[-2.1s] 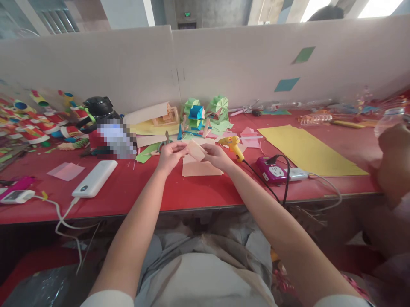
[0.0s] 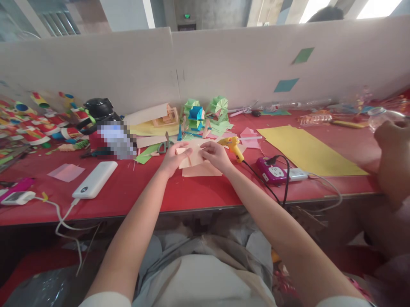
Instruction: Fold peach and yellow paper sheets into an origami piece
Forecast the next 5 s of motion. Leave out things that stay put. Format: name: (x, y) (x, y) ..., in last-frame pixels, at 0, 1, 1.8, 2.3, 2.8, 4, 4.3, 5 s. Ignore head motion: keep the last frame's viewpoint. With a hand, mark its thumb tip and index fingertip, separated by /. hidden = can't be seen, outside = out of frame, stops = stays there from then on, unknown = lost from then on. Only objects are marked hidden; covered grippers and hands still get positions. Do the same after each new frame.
peach origami paper: (195, 156) (194, 164) (193, 166) (191, 168) (193, 160) (195, 153) (192, 153) (195, 160)
left hand: (191, 148)/(189, 145) (196, 155)/(194, 152) (197, 154)/(193, 155) (196, 154)/(191, 157) (192, 152)/(191, 153) (190, 149)/(187, 145) (187, 147)/(186, 147) (195, 152)/(193, 153)
right hand: (198, 152)/(201, 149) (197, 151)/(202, 158) (196, 154)/(201, 161) (195, 158)/(198, 163) (198, 153)/(199, 156) (196, 163)/(197, 154) (197, 163)/(190, 154) (196, 155)/(197, 159)

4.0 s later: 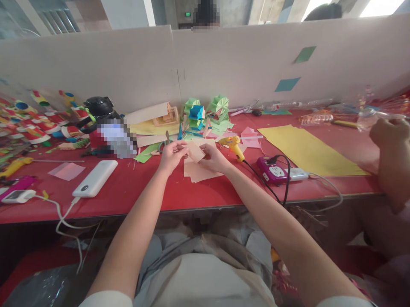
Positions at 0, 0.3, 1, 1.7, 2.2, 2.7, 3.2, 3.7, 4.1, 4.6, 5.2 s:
peach origami paper: (195, 152) (192, 152) (196, 159) (198, 161) (198, 157) (198, 153) (197, 152) (195, 154) (196, 153) (194, 157) (200, 161)
left hand: (190, 148)/(187, 145) (188, 146)/(187, 146) (196, 151)/(193, 152) (197, 152)/(195, 153) (198, 154)/(194, 155) (200, 156)/(194, 157) (200, 155)/(191, 157) (195, 151)/(188, 157) (194, 148)/(193, 143) (194, 154)/(192, 145) (197, 160)/(192, 149)
right hand: (196, 162)/(197, 153) (197, 163)/(191, 153) (196, 154)/(197, 159) (199, 150)/(199, 154) (201, 147)/(201, 151) (204, 144)/(203, 148) (204, 143)/(202, 146) (199, 148)/(199, 152) (197, 151)/(197, 152) (198, 150)/(195, 147) (203, 147)/(206, 144)

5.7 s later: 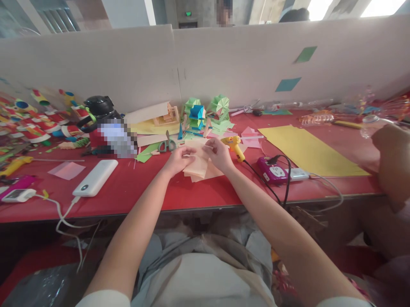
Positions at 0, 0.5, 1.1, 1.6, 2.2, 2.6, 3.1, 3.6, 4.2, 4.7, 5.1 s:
peach origami paper: (197, 163) (195, 163) (194, 163) (197, 156) (197, 156) (194, 148) (199, 152) (194, 152) (198, 155) (195, 155) (193, 153)
left hand: (196, 158)/(195, 152) (194, 155)/(189, 149) (194, 154)/(193, 149) (195, 150)/(195, 149) (195, 148)/(195, 149) (187, 144)/(185, 143) (194, 149)/(195, 147) (189, 149)/(187, 146) (198, 155)/(193, 150) (194, 150)/(194, 150) (190, 148)/(189, 149)
right hand: (204, 147)/(207, 147) (201, 149)/(206, 151) (201, 149)/(201, 148) (199, 152)/(201, 145) (197, 153)/(201, 159) (200, 151)/(199, 151) (207, 147)/(202, 145) (201, 147)/(207, 135) (201, 151)/(199, 151) (197, 152)/(194, 151) (196, 152)/(192, 150)

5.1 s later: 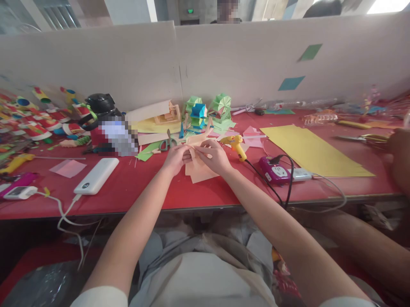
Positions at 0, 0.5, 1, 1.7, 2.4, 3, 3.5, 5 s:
left hand: (192, 146)/(191, 148) (192, 144)/(190, 148) (191, 144)/(188, 146) (187, 143)/(185, 147) (193, 147)/(189, 148) (198, 152)/(195, 146) (194, 149)/(193, 146) (196, 149)/(196, 148)
right hand: (198, 151)/(193, 149) (200, 148)/(196, 146) (198, 150)/(203, 155) (198, 151)/(202, 155) (199, 150)/(205, 155) (198, 150)/(204, 157) (199, 151)/(205, 158) (202, 149)/(202, 146)

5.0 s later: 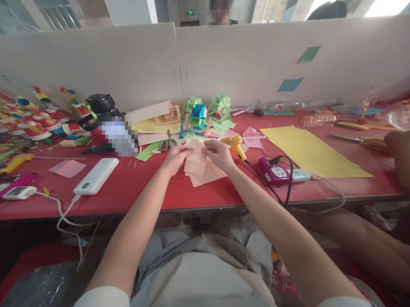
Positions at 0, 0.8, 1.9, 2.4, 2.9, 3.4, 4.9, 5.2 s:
right hand: (202, 150)/(202, 146) (198, 150)/(198, 153) (197, 152)/(196, 152) (198, 152)/(196, 153) (198, 151)/(200, 150) (202, 146)/(204, 143) (199, 149)/(202, 157) (198, 150)/(203, 158)

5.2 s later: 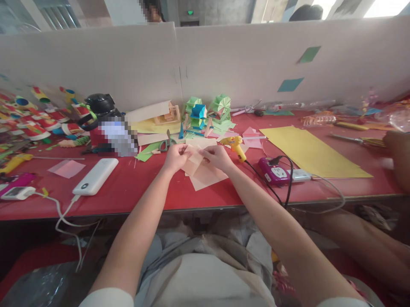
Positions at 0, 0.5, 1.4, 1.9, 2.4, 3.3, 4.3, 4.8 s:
peach origami paper: (193, 160) (194, 155) (195, 150) (194, 143) (191, 145) (193, 148) (196, 148) (195, 166)
left hand: (196, 152)/(194, 149) (191, 149)/(189, 146) (194, 147)/(194, 147) (191, 145)/(184, 135) (193, 145)/(188, 145) (195, 148)/(191, 143) (195, 148)/(195, 145) (198, 157)/(196, 157)
right hand: (198, 150)/(203, 158) (205, 142)/(205, 151) (207, 139)/(203, 153) (202, 145)/(204, 154) (200, 149)/(203, 156) (197, 151)/(203, 158) (204, 144)/(207, 152) (198, 156)/(200, 160)

